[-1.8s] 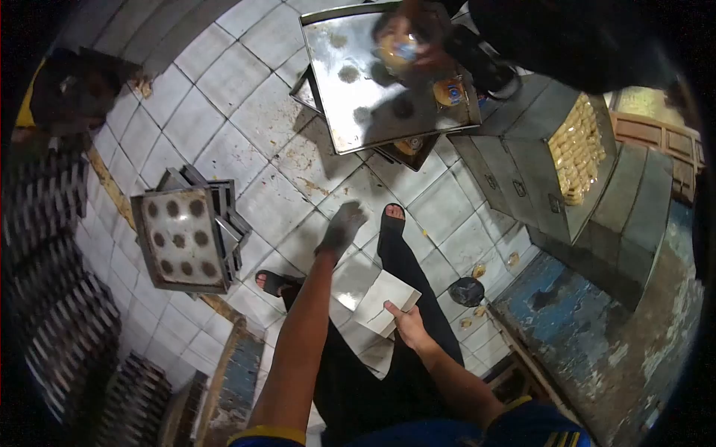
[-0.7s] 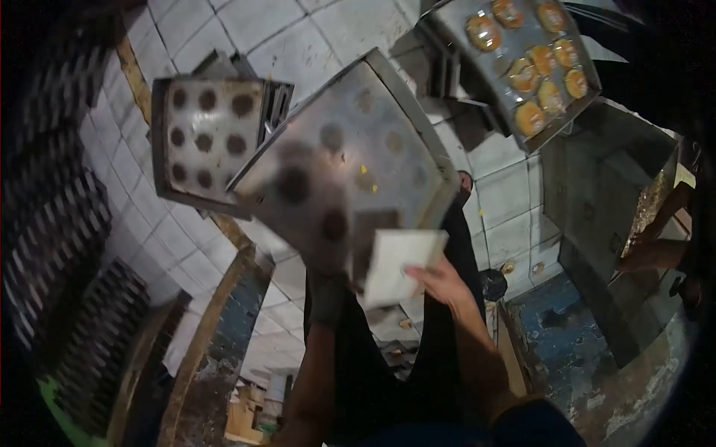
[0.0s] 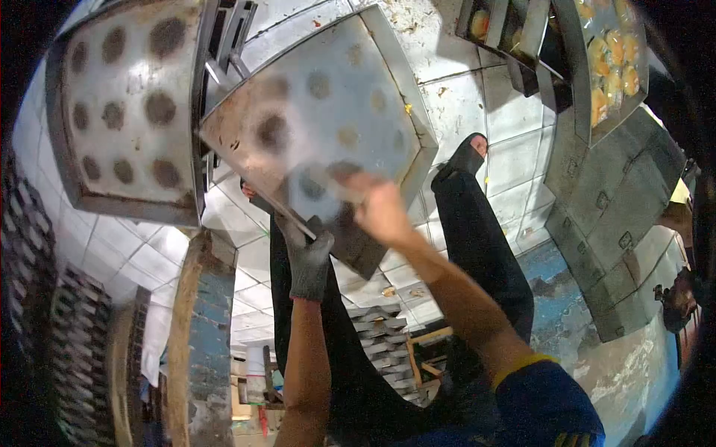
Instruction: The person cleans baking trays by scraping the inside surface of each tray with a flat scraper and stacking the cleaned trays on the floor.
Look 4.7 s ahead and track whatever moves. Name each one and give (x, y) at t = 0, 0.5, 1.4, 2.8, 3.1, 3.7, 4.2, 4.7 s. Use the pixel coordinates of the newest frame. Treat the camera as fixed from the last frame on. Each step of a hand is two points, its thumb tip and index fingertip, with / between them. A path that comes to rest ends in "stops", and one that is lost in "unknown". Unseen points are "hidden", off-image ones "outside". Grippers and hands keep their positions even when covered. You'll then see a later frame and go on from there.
flat white scraper: (336, 186) (359, 217) (339, 89) (451, 205) (533, 428) (450, 388) (409, 392) (419, 364)
square metal baking tray: (319, 136) (330, 127) (340, 119) hidden (103, 358) (78, 146) (95, 129) (103, 125)
left hand: (328, 235)/(292, 202) (328, 227)/(282, 210) (337, 231)/(287, 199) outside (207, 438)/(174, 406) (136, 225)/(138, 208) (151, 207)/(161, 190) (310, 281)/(311, 275)
right hand: (358, 200)/(344, 177) (380, 233)/(358, 211) (357, 119)/(352, 101) (429, 260)/(416, 225) outside/(529, 410) (441, 407)/(451, 384) (409, 416)/(410, 378) (420, 377)/(414, 346)

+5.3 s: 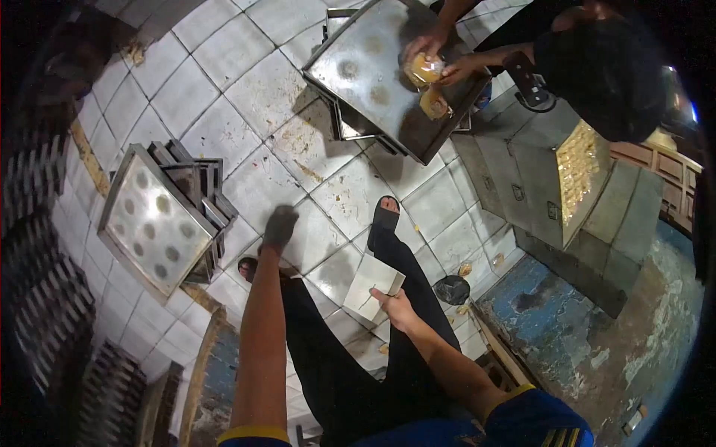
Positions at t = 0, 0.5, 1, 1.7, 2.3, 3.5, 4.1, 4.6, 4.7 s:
flat white scraper: (373, 288) (401, 262) (387, 266) (273, 229) (283, 232) (276, 254) (319, 228) (335, 204) (325, 218)
square metal baking tray: (394, 76) (391, 89) (332, 146) (261, 230) (256, 218) (267, 216) (270, 214) (273, 222) (271, 220)
left hand: (295, 214)/(295, 211) (380, 117)/(377, 116) (305, 238)/(302, 229) (274, 275)/(256, 263) (272, 268)/(251, 257) (278, 267)/(255, 262) (266, 258)/(258, 259) (278, 276)/(259, 271) (278, 267)/(258, 261)
right hand: (372, 293)/(372, 286) (402, 266)/(399, 262) (390, 269)/(385, 261) (286, 248)/(279, 238) (289, 237)/(282, 228) (293, 257)/(285, 245) (328, 240)/(326, 234) (340, 215)/(345, 212) (324, 220)/(328, 219)

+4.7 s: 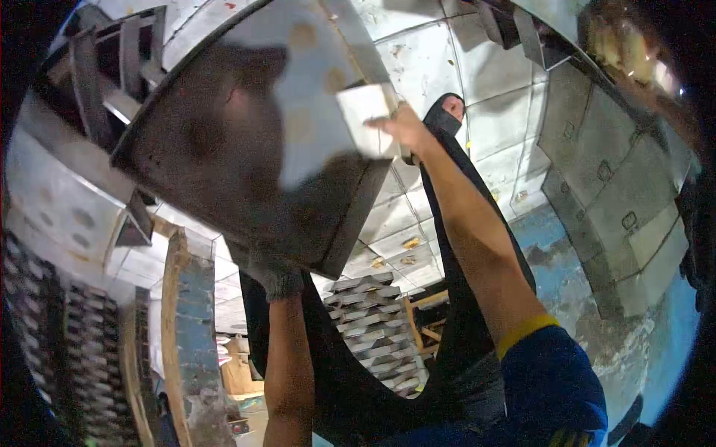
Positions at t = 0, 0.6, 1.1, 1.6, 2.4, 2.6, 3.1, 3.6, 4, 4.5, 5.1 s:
flat white scraper: (368, 118) (406, 259) hidden hidden outside outside outside (508, 319) (565, 250) (508, 316) (302, 256)
square metal baking tray: (260, 132) (125, 276) hidden hidden (37, 191) (35, 198) (46, 206) stops
square metal baking tray: hidden hidden hidden hidden hidden hidden hidden hidden outside outside (232, 184)
left hand: (273, 227)/(230, 210) (296, 439)/(203, 410) unknown
right hand: (367, 123)/(372, 118) (410, 272)/(405, 251) unknown

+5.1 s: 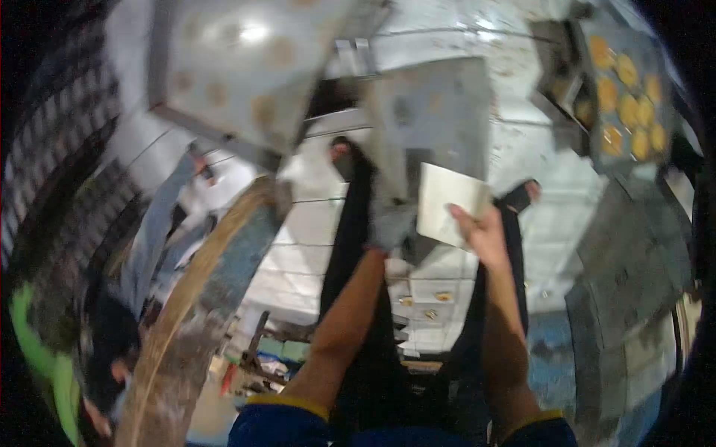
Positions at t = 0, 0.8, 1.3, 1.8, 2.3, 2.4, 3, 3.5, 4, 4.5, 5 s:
flat white scraper: (451, 207) (444, 158) (429, 162) (455, 95) (447, 122) (459, 111) (459, 176) (489, 155) (437, 206) (605, 178) (628, 234)
square metal baking tray: (427, 145) (425, 128) (436, 122) (429, 126) (439, 121) (430, 123) (448, 126) (441, 131) (463, 137) (616, 29) (690, 166)
left hand: (412, 201)/(401, 176) (404, 184)/(379, 152) (416, 186)/(379, 146) (398, 194)/(376, 153) (422, 176)/(389, 137) (410, 184)/(379, 154) (431, 181)/(399, 158) (422, 184)/(390, 161) (438, 190)/(417, 165) (515, 355)/(552, 378) unknown
right hand: (452, 215)/(456, 207) (447, 172)/(440, 150) (447, 163)/(436, 144) (452, 120)/(451, 103) (460, 132)/(464, 123) (464, 124)/(471, 116) (459, 197)/(454, 192) (486, 167)/(490, 170) (435, 217)/(436, 211) (609, 190)/(592, 177) unknown

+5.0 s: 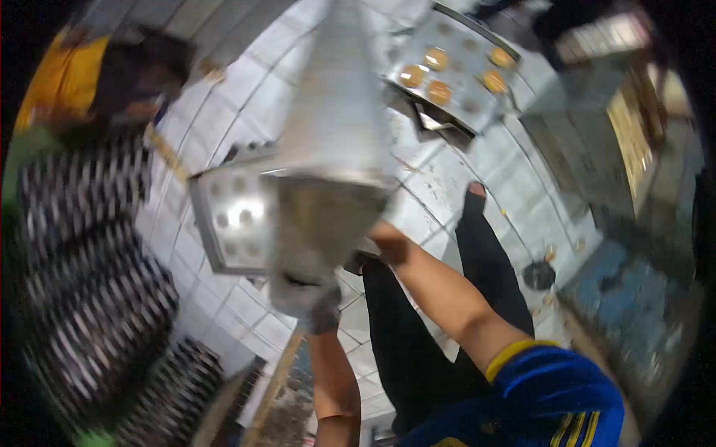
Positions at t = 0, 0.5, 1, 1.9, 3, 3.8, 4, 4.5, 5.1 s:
flat white scraper: (347, 186) (313, 210) (305, 238) (429, 234) (495, 203) (273, 276) outside hidden hidden
square metal baking tray: (330, 156) (263, 241) (248, 216) (233, 230) stops
square metal baking tray: (453, 70) (453, 70) (453, 70) (453, 70) (455, 86) (198, 315) (128, 400) hidden hidden
left hand: (314, 266)/(272, 255) (250, 328)/(245, 324) (264, 270)/(264, 264) (358, 245)/(363, 241) (444, 118)/(442, 119) (252, 416)/(233, 394) outside outside outside
right hand: (332, 171)/(309, 169) (309, 219)/(316, 203) (303, 246)/(311, 231) (428, 237)/(431, 230) (497, 203)/(496, 199) (346, 326)/(303, 291) outside unknown

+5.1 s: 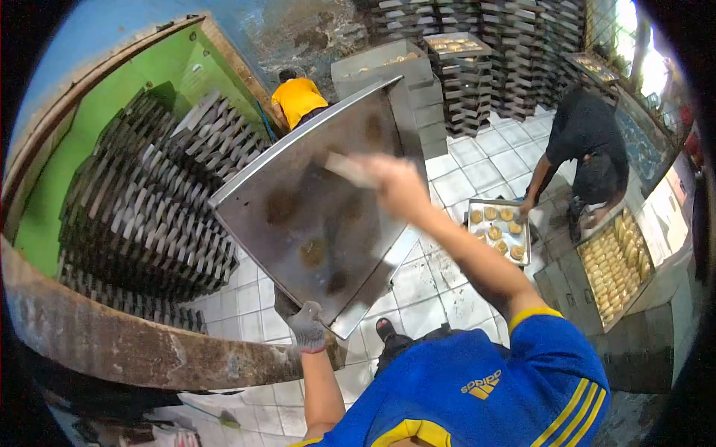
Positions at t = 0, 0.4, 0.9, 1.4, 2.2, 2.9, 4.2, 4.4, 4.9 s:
flat white scraper: (348, 170) (380, 186) (402, 198) (389, 233) (395, 252) (460, 256) (465, 281) (465, 266) (455, 262)
square metal baking tray: (324, 207) (389, 224) (335, 237) (322, 239) (335, 246) stops
left hand: (314, 299)/(279, 279) (356, 294)/(355, 260) (311, 273)/(298, 261) (307, 272)/(306, 269) (329, 284)/(331, 289) (353, 267)/(354, 267) (384, 302)/(384, 297) (380, 302)/(380, 300) (391, 300)/(390, 300)
right hand: (379, 184)/(354, 167) (446, 177)/(449, 167) (400, 197)/(408, 191) (386, 231)/(394, 228) (397, 254)/(399, 250) (466, 265)/(465, 257) (474, 289)/(471, 280) (473, 272)/(469, 264) (463, 266)/(461, 260)

